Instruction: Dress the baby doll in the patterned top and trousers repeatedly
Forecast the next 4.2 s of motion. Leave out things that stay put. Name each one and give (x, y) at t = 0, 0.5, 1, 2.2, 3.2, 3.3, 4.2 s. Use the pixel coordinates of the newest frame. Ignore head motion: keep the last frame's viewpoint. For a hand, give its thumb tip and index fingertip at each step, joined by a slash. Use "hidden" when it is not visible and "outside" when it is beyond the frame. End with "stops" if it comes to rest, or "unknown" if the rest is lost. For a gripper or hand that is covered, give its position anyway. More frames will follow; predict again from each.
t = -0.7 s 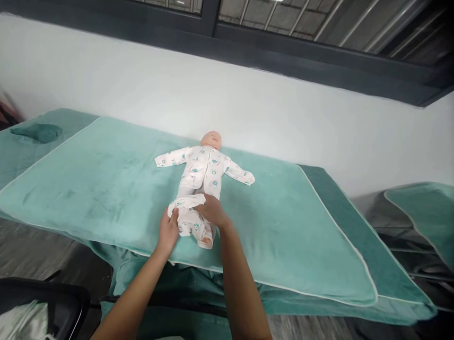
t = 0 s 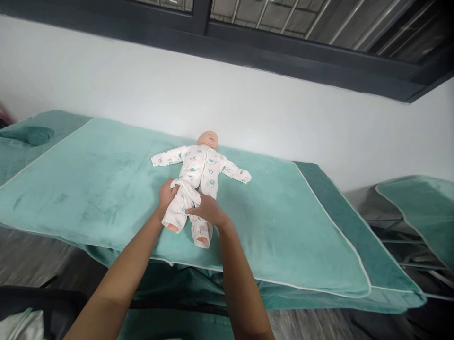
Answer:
patterned baby trousers: (187, 209) (186, 208) (191, 209) (191, 209) (188, 216) (186, 219) (192, 201)
right hand: (184, 209)/(186, 194) (193, 203)/(192, 201) (201, 190)/(209, 181) (239, 189)/(239, 189) (200, 205)/(200, 204) (196, 215)/(196, 208) (216, 177)/(216, 175)

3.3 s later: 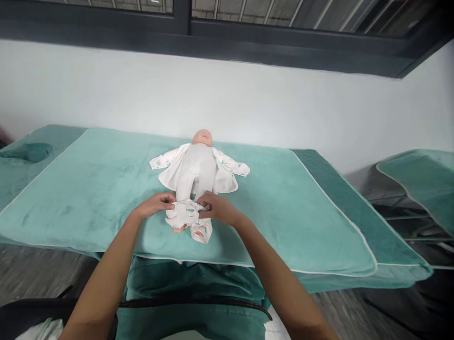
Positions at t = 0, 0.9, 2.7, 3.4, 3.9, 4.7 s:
patterned baby trousers: (189, 217) (194, 199) (196, 199) (197, 197) (198, 194) (197, 192)
left hand: (175, 206)/(174, 205) (183, 169)/(183, 169) (180, 174)/(177, 177) (180, 174)/(180, 168) (184, 163)/(184, 160) (185, 152)/(185, 154)
right hand: (199, 213)/(198, 206) (215, 174)/(215, 172) (216, 179)/(218, 175) (218, 174)/(217, 168) unknown

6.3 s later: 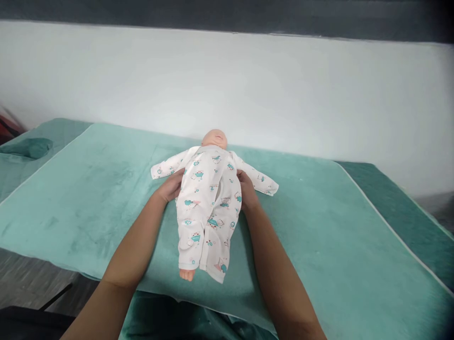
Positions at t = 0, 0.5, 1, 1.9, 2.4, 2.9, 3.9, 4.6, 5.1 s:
left hand: (193, 177)/(197, 170) (198, 175)/(200, 166) (197, 174)/(199, 167) (192, 171)/(192, 167) (192, 168)/(193, 163) unknown
right hand: (227, 181)/(233, 176) (232, 176)/(230, 175) (228, 180)/(236, 182) (232, 178)/(231, 172) (228, 180)/(225, 175) (227, 183)/(226, 175) (227, 178)/(227, 166) (233, 206)/(227, 200) (216, 286)/(213, 273)

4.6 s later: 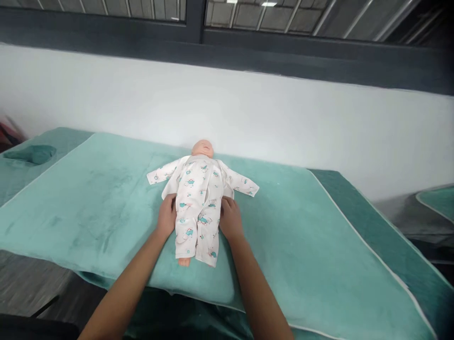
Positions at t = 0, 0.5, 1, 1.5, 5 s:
patterned baby trousers: (198, 208) (197, 208) (196, 213) (195, 215) (190, 221)
left hand: (179, 201)/(180, 196) (184, 265)/(186, 254) (174, 276)/(184, 278) (173, 205)/(177, 195) unknown
right hand: (220, 205)/(215, 200) (204, 269)/(201, 257) (200, 280)/(189, 279) (222, 210)/(219, 196) (199, 219)/(196, 216)

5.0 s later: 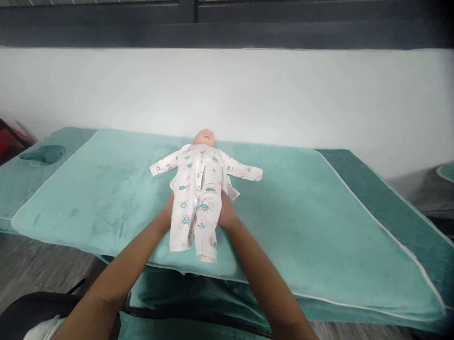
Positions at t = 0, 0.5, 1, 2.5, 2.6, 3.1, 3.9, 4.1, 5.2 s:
right hand: (205, 203)/(203, 201) (215, 200)/(210, 196) (222, 211)/(215, 208) (229, 188)/(232, 189) (226, 180)/(227, 183) (198, 215)/(192, 202) (221, 270)/(222, 255) (203, 265)/(211, 248) (230, 188)/(228, 191)

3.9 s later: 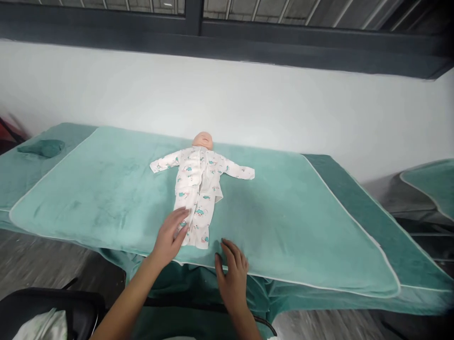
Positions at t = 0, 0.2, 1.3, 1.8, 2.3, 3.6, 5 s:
left hand: (186, 229)/(193, 216) (181, 250)/(184, 236) (183, 181)/(187, 178) (201, 148)/(201, 149) (202, 143)/(204, 145) (205, 147)/(205, 145) (204, 146)/(205, 144)
right hand: (218, 257)/(219, 244) (202, 253)/(210, 238) (228, 183)/(226, 185) (209, 149)/(212, 156) (207, 144)/(207, 144) (203, 152)/(203, 148) (197, 142)/(195, 135)

